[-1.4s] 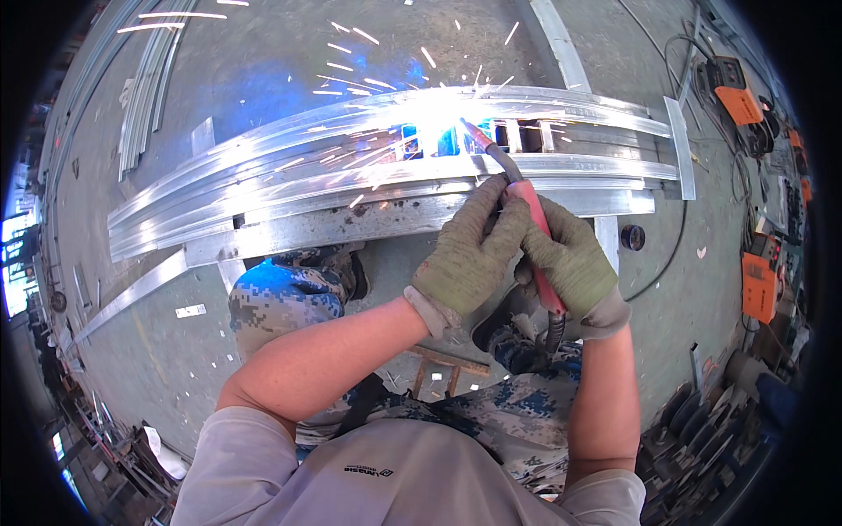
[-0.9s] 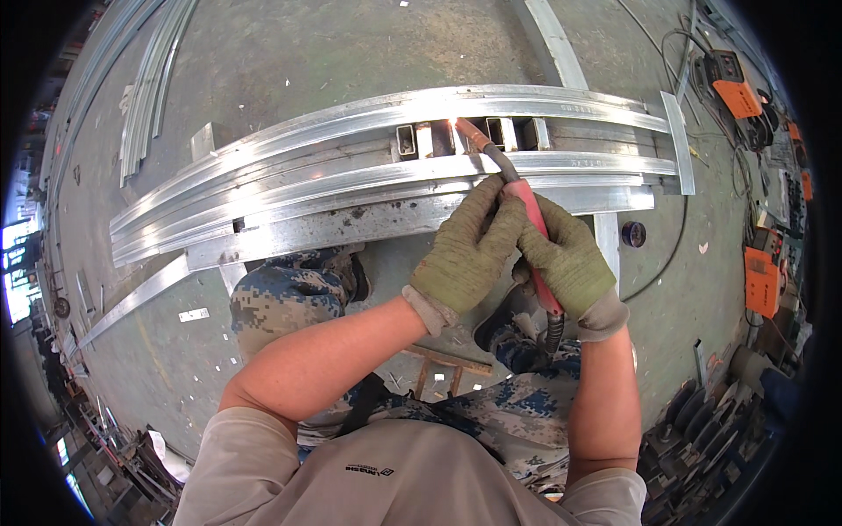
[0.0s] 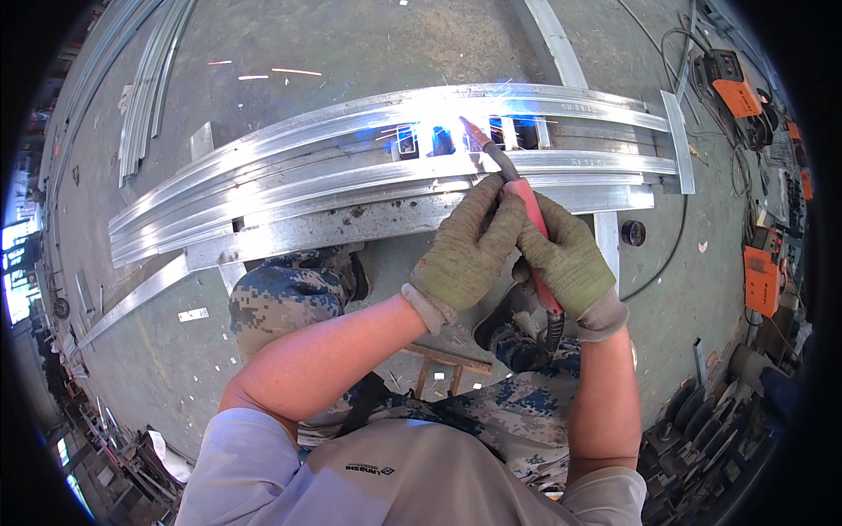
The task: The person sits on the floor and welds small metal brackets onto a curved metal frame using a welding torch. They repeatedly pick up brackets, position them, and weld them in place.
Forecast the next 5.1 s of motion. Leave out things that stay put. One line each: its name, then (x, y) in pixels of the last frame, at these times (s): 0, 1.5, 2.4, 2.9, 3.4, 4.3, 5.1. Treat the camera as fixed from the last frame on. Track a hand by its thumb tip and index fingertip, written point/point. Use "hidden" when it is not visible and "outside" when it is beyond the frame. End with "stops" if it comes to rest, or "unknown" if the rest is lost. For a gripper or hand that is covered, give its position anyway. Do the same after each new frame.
red-handled welding torch: (524, 199) (528, 198) (525, 197) (561, 203) stops
left hand: (519, 204)/(518, 188) (522, 202)/(524, 194) (524, 203)/(525, 193) (557, 213)/(551, 190) stops
right hand: (511, 221)/(510, 204) (514, 221)/(513, 205) (515, 223)/(513, 204) (558, 224)/(546, 207) stops

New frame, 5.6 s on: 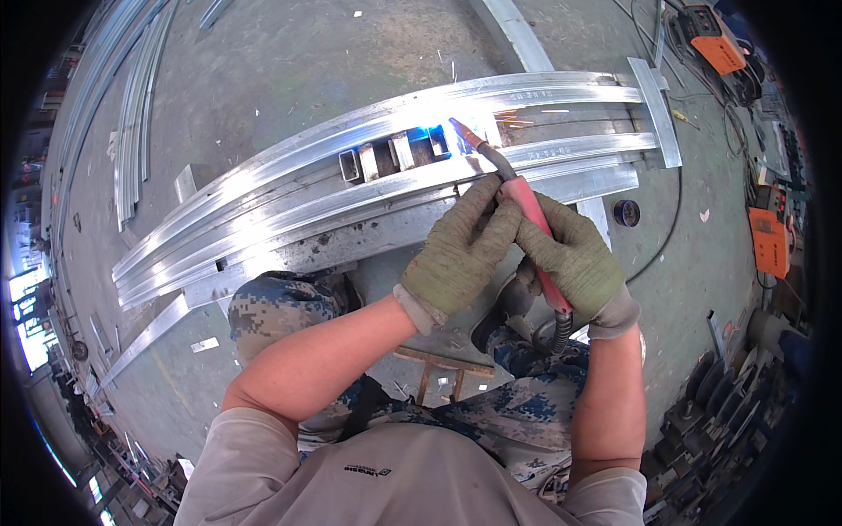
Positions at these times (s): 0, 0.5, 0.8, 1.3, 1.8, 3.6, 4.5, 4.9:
red-handled welding torch: (522, 196) (524, 198) (524, 198) (524, 199) (529, 199) (552, 197) stops
left hand: (516, 210)/(517, 193) (519, 211)/(522, 195) (520, 211)/(520, 194) (518, 211)/(518, 193) (525, 216)/(523, 186) (537, 238)/(531, 183) stops
right hand: (517, 223)/(509, 207) (519, 226)/(513, 207) (518, 225)/(513, 207) (517, 225)/(512, 207) (523, 225)/(517, 207) (547, 219)/(534, 209) stops

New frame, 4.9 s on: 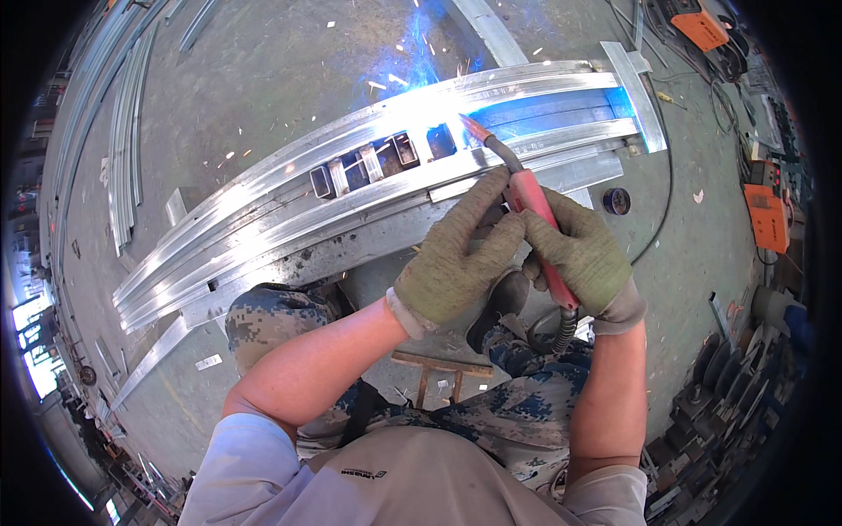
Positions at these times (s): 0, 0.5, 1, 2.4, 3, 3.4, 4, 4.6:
red-handled welding torch: (529, 191) (527, 190) (529, 190) (539, 186) (577, 168) (615, 159) (630, 166) (588, 100)
small wooden stool: (442, 368) (442, 368) (442, 368) (442, 368) (442, 368) hidden hidden (430, 352)
left hand: (511, 232)/(503, 178) (512, 230)/(504, 178) (512, 231)/(502, 178) (518, 231)/(510, 177) (521, 261)/(522, 209) (468, 323)/(460, 317) (425, 361)/(428, 357) (436, 363)/(441, 357)
right hand: (525, 217)/(515, 201) (522, 216)/(513, 201) (526, 216)/(517, 205) (533, 211)/(525, 195) (558, 186)/(556, 167) (595, 166)/(601, 140) (608, 175)/(637, 147) (569, 102)/(584, 86)

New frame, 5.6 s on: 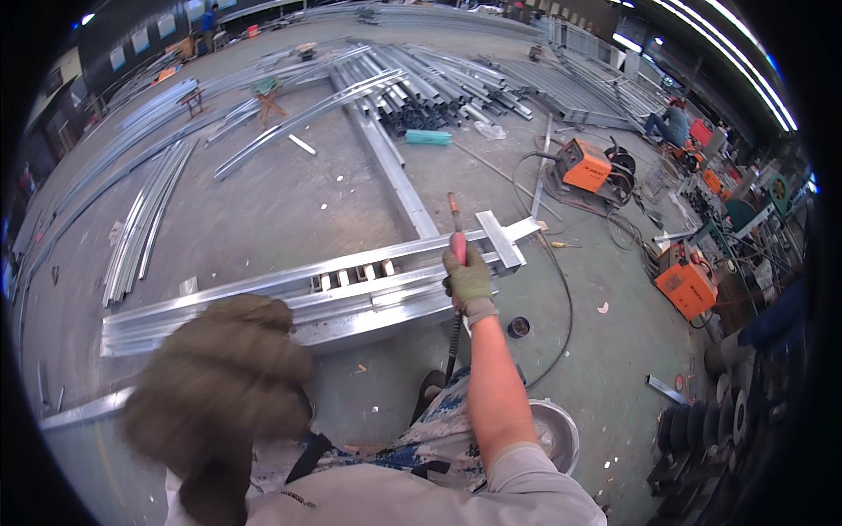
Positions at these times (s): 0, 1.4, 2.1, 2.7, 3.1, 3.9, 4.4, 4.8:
red-handled welding torch: (459, 246) (450, 182) (367, 235) (366, 249) stops
left hand: (294, 446)/(325, 356) (275, 262)/(270, 258) (282, 278)/(278, 277) (285, 284)/(281, 281) stops
right hand: (443, 250)/(453, 241) (436, 186)/(439, 180) (371, 247)/(374, 248) (366, 256)/(375, 260) (365, 260)/(372, 263) (367, 258)/(375, 263) (368, 259)/(378, 263) (376, 258)/(377, 263)

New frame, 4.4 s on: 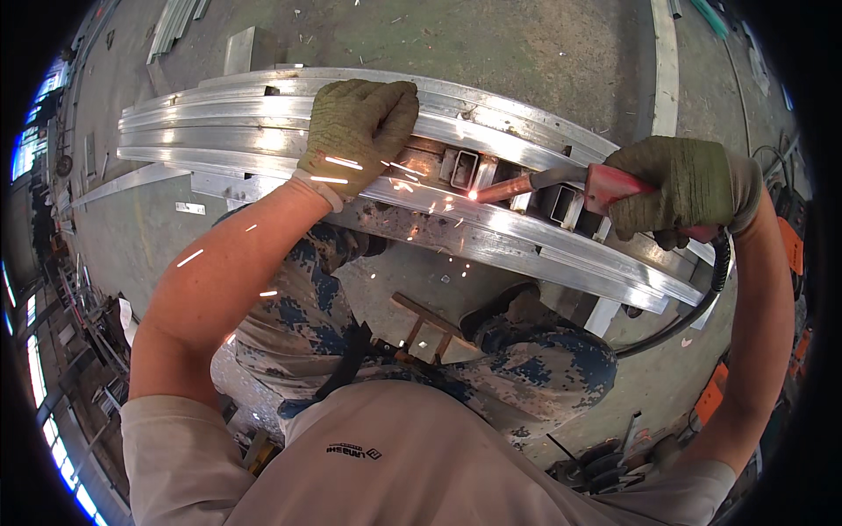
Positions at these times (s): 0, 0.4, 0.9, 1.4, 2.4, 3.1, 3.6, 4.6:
red-handled welding torch: (610, 185) (608, 185) (603, 182) (609, 186) (638, 203) (638, 201) (645, 212) (643, 209)
right hand: (607, 221)/(607, 211) (618, 230)/(605, 202) (605, 216)/(603, 203) (610, 218)/(609, 206) (638, 240)/(634, 215) (642, 234)/(635, 207) (650, 249)/(641, 227) (644, 249)/(640, 221)

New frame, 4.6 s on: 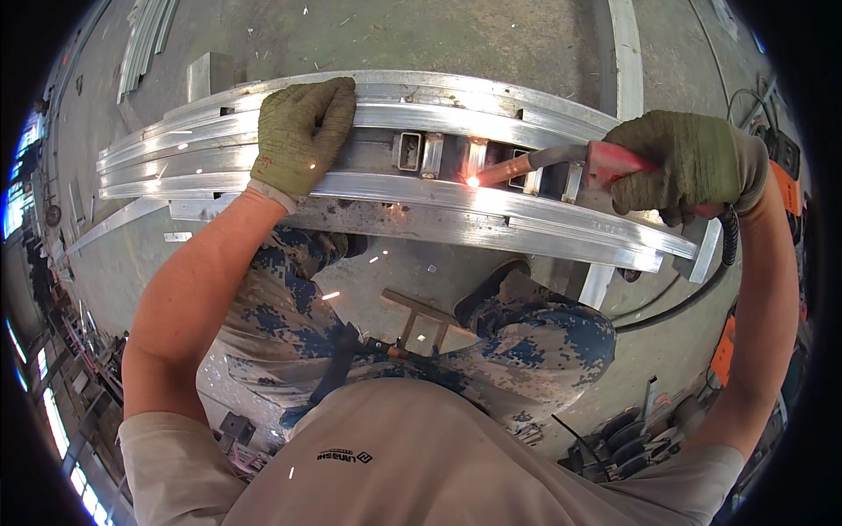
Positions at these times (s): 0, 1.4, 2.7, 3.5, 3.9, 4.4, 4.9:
red-handled welding torch: (610, 163) (640, 178) (640, 175) (650, 191) (640, 177) (646, 183) (641, 178)
left hand: (346, 100)/(348, 86) (338, 100)/(340, 90) (328, 110)/(337, 87) (349, 94)/(351, 83) (332, 102)/(334, 90) stops
right hand: (616, 206)/(610, 177) (643, 216)/(641, 185) (644, 213)/(636, 190) (654, 231)/(650, 203) (644, 214)/(639, 190) (654, 224)/(646, 202) (650, 213)/(645, 186)

